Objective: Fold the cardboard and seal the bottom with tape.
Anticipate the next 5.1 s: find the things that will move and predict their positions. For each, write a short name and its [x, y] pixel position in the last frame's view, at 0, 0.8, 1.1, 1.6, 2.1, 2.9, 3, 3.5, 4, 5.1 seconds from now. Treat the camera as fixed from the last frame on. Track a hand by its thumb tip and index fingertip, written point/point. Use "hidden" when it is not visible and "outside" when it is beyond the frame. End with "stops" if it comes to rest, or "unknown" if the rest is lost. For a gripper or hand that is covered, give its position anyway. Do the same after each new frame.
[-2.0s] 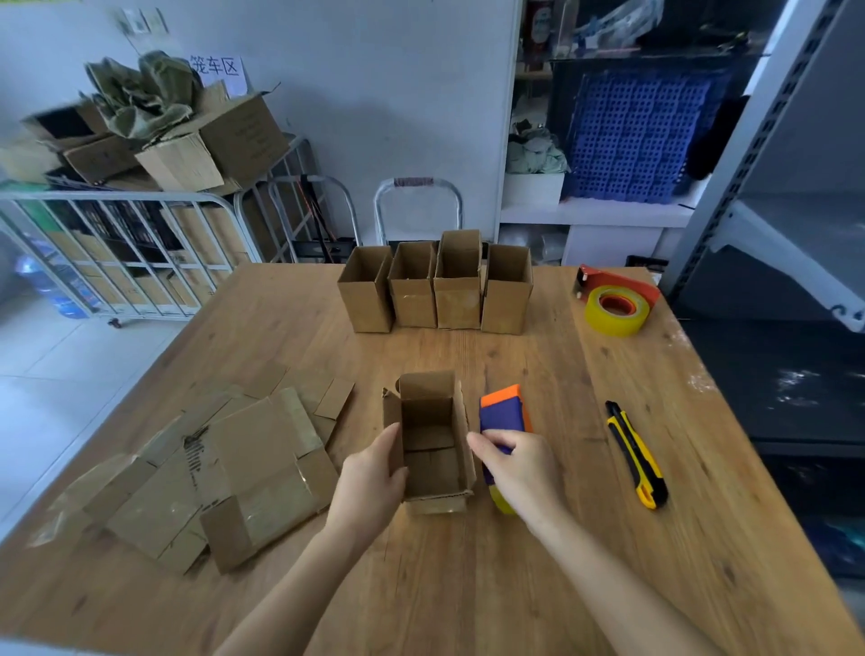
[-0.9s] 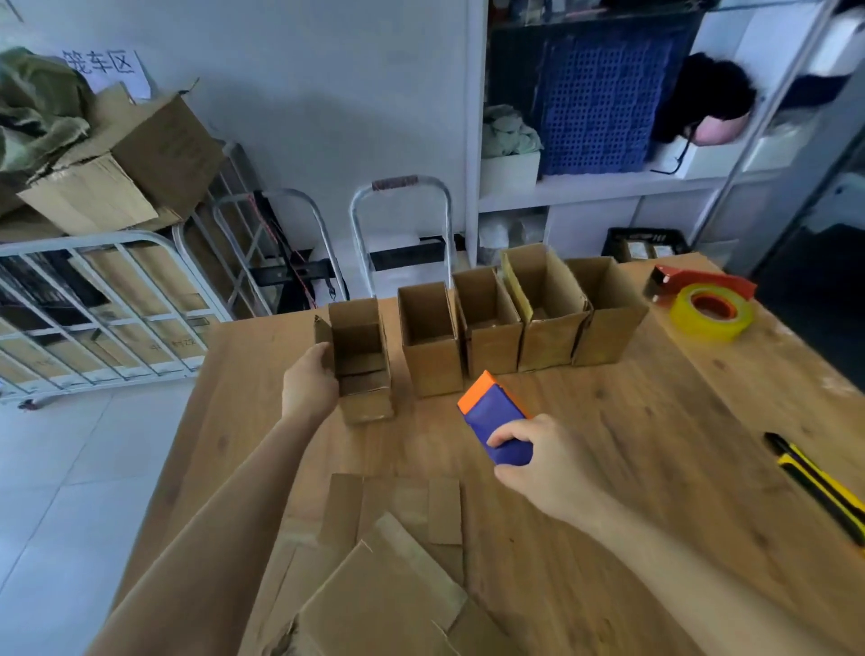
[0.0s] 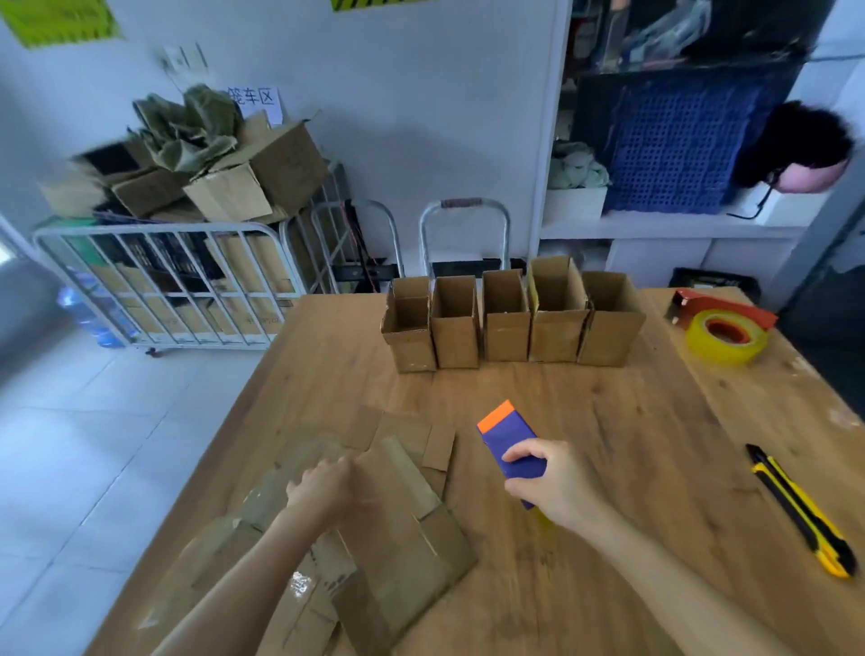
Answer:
blue and orange tape dispenser: [516, 449] [728, 492] [745, 526] [715, 510] [670, 512] [702, 537] [694, 529] [619, 499] [640, 514] [638, 489]
small brown cardboard box with old tape: [396, 538] [553, 526] [576, 541] [570, 511] [563, 528] [573, 543] [572, 543] [528, 524] [545, 528] [547, 538]
left hand: [374, 502]/[349, 465] [485, 550]/[484, 541] [518, 563]/[513, 566] [524, 502]/[515, 479] [545, 501]/[519, 489] [553, 531]/[488, 494] [553, 542]/[492, 498] [499, 520]/[467, 499] [503, 521]/[506, 498] [523, 516]/[501, 472]
right hand: [511, 488]/[504, 466] [704, 532]/[704, 498] [721, 561]/[713, 519] [669, 536]/[666, 514] [644, 546]/[635, 516] [666, 530]/[665, 508] [657, 524]/[653, 504] [594, 492]/[590, 468] [594, 511]/[610, 486] [638, 520]/[608, 479]

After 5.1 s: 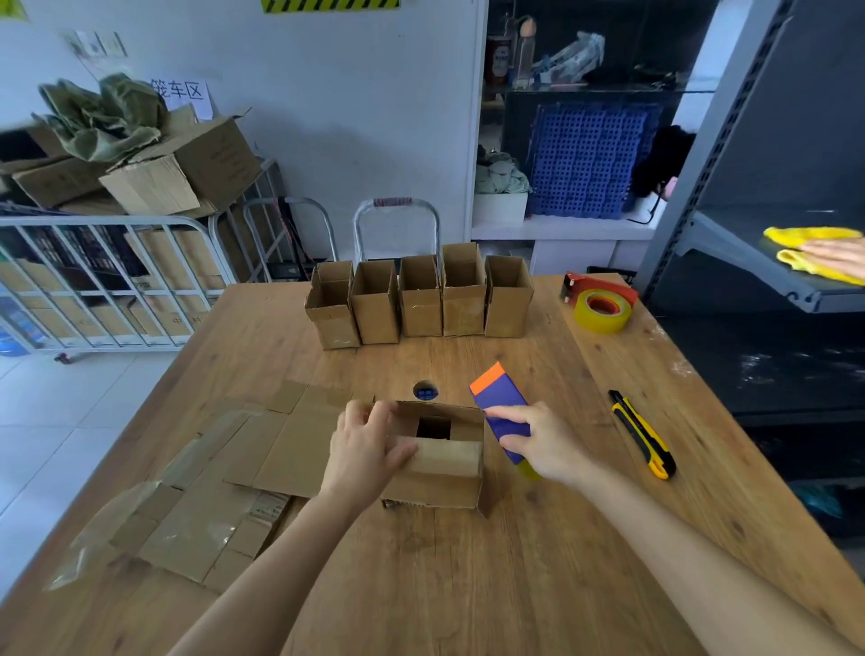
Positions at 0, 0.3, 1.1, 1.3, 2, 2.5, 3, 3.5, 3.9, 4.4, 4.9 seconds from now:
blue and orange tape dispenser: [506, 413] [513, 418] [493, 452] [481, 431] [470, 418] [455, 433] [448, 437] [440, 431] [429, 428] [452, 433] [451, 431]
small brown cardboard box with old tape: [432, 454] [434, 461] [411, 483] [417, 482] [399, 485] stops
left hand: [414, 440]/[398, 409] [409, 440]/[412, 426] [412, 493]/[405, 446] [400, 486]/[412, 443] [389, 462]/[406, 459] [401, 444]/[399, 452] [390, 448]/[380, 449] [390, 442]/[384, 444] [381, 437]/[371, 442] [385, 432]/[378, 447] [382, 433]/[376, 447]
right hand: [504, 436]/[484, 408] [507, 437]/[501, 394] [492, 468]/[483, 434] [490, 439]/[477, 408] [485, 431]/[463, 393] [469, 447]/[444, 408] [456, 463]/[429, 416] [459, 454]/[429, 398] [440, 450]/[414, 378] [467, 474]/[447, 384] [468, 468]/[444, 385]

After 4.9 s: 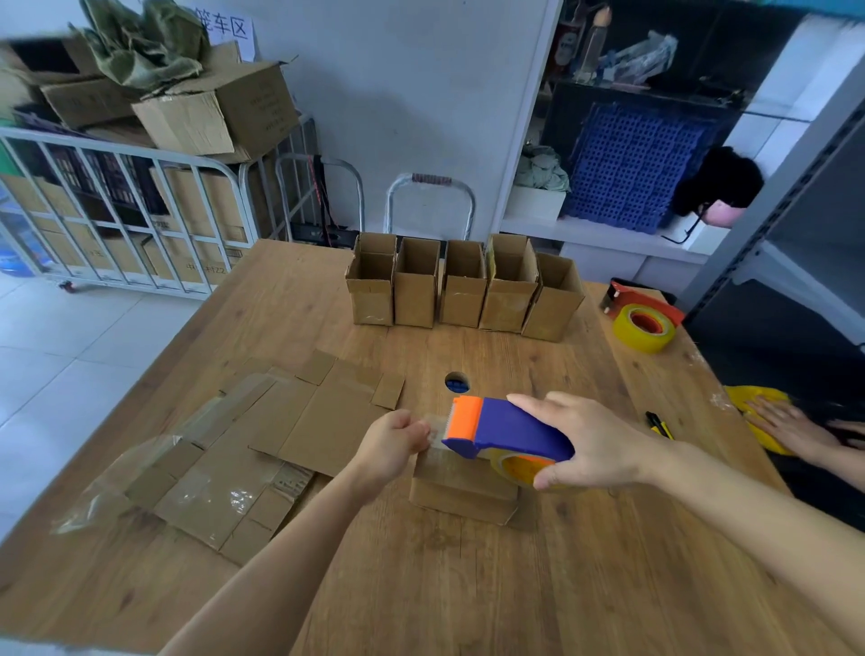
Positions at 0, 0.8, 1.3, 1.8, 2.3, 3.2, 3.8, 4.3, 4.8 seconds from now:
blue and orange tape dispenser: [507, 436] [508, 437] [502, 439] [498, 437] [542, 444] [516, 448] [613, 462] [596, 500] [598, 508]
small brown cardboard box with old tape: [465, 487] [465, 487] [465, 487] [465, 487] [498, 485] [504, 488] [469, 469] [492, 474] [497, 469]
left hand: [427, 424]/[420, 439] [419, 416]/[412, 432] [422, 433]/[412, 453] [435, 448]/[409, 465] [463, 512]/[468, 424] [481, 499]/[479, 423] [431, 493]/[429, 417] [431, 468]/[451, 399] [508, 531]/[517, 442]
right hand: [523, 478]/[504, 386] [522, 458]/[499, 381] [513, 454]/[485, 385] [501, 444]/[481, 384] [558, 460]/[536, 392] [530, 483]/[504, 399] [629, 488]/[594, 415] [611, 520]/[579, 454] [616, 529]/[588, 460]

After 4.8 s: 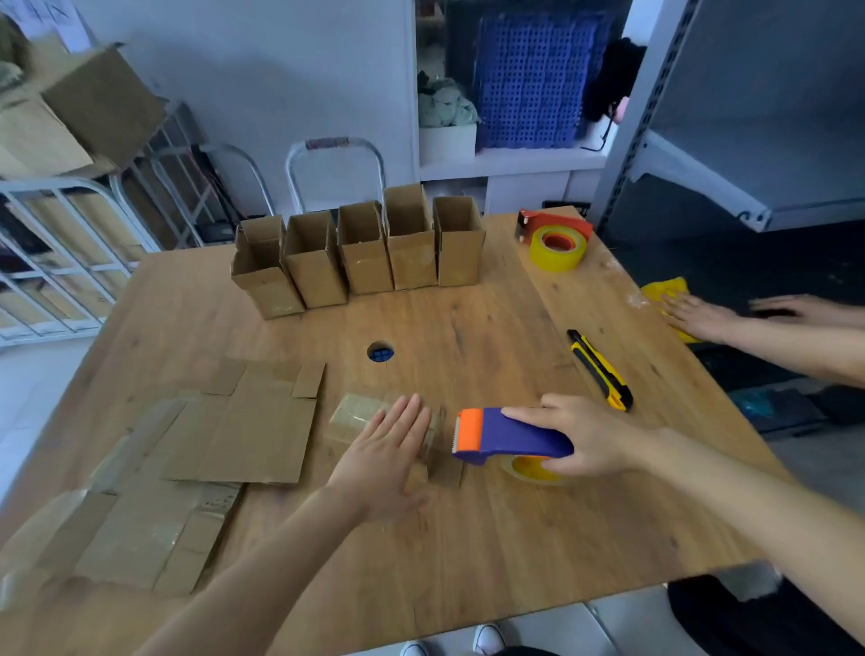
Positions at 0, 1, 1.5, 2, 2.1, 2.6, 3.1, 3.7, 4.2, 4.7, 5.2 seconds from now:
blue and orange tape dispenser: [515, 440] [510, 448] [499, 448] [504, 455] [506, 455] [503, 452] [525, 422] [552, 446] [554, 446] [565, 450] [565, 445]
left hand: [436, 485]/[428, 399] [439, 423]/[427, 385] [438, 424]/[427, 382] [439, 429]/[429, 383] [439, 430]/[430, 383] [438, 432]/[430, 385] [438, 428]/[430, 384] [438, 430]/[430, 383] [430, 441]/[433, 407] [435, 438]/[436, 400] [435, 430]/[429, 393]
right hand: [533, 454]/[499, 396] [530, 474]/[490, 418] [507, 451]/[470, 422] [516, 454]/[484, 435] [518, 454]/[484, 431] [525, 458]/[509, 446] [538, 428]/[506, 377] [561, 450]/[553, 405] [558, 441]/[566, 409] [581, 452]/[581, 456] [454, 433]/[445, 424]

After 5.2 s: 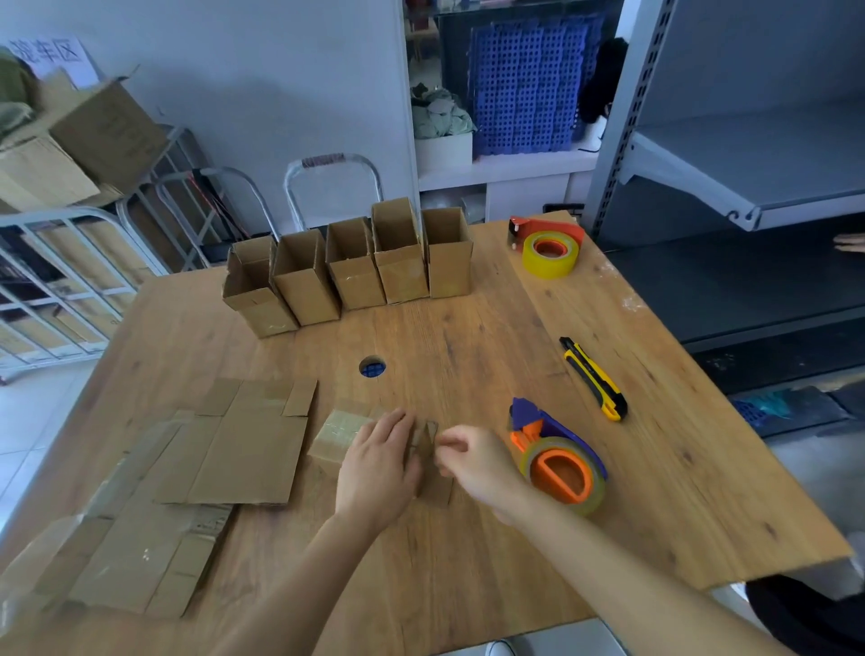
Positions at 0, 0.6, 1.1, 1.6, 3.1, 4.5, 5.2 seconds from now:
small brown cardboard box with old tape: [370, 449] [370, 456] [393, 396] [397, 458] [451, 348] [493, 247] [492, 251]
left hand: [419, 447]/[413, 409] [359, 424]/[335, 441] [325, 437]/[337, 412] [319, 419]/[324, 442] [357, 384]/[347, 369] [390, 326]/[381, 315] [190, 479]/[177, 465]
right hand: [437, 450]/[429, 441] [392, 429]/[405, 454] [429, 399]/[436, 410] [459, 446]/[448, 442] [495, 346]/[500, 369] [527, 243]/[521, 251] [320, 423]/[320, 416]

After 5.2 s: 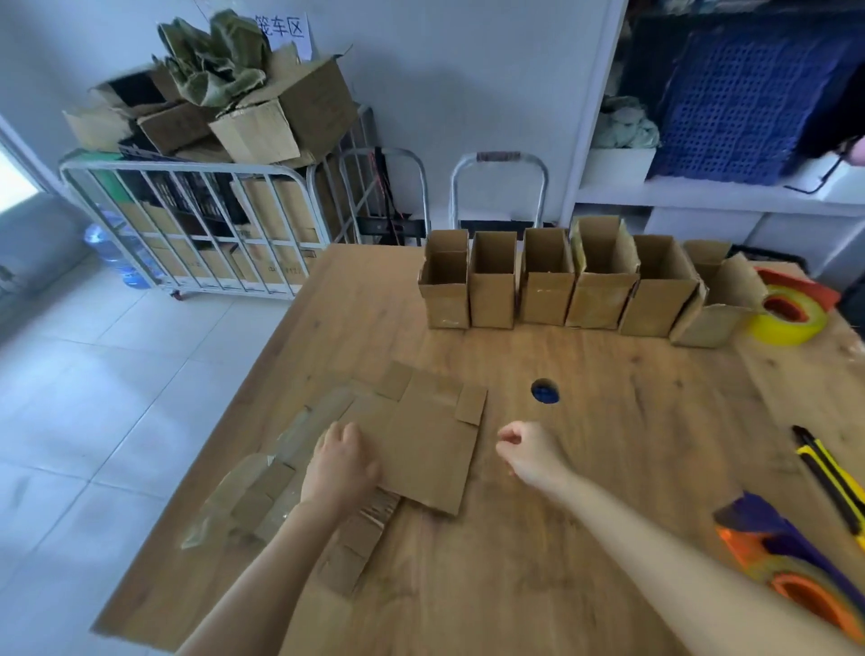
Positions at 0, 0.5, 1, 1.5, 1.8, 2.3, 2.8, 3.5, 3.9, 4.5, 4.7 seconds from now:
plain brown cardboard box: [412, 436] [460, 438] [548, 452] [558, 457] [563, 454] [568, 468] [573, 447] [563, 464] [559, 460] stops
left hand: [372, 458]/[359, 439] [402, 433]/[406, 406] [489, 418]/[478, 378] [530, 413]/[516, 399] [556, 433]/[540, 416] [531, 420]/[510, 451] [551, 417]/[546, 445] [552, 423]/[555, 444] [549, 442]/[544, 400] [537, 450]/[536, 441] [533, 450]/[518, 413]
right hand: [502, 443]/[496, 433] [512, 477]/[520, 463] [637, 459]/[625, 445] [640, 430]/[643, 476] [629, 428]/[618, 435] [640, 403]/[642, 381] [636, 439]/[624, 411] [629, 481]/[639, 411] [618, 476]/[620, 411] [595, 452]/[598, 448] [587, 444]/[601, 416]

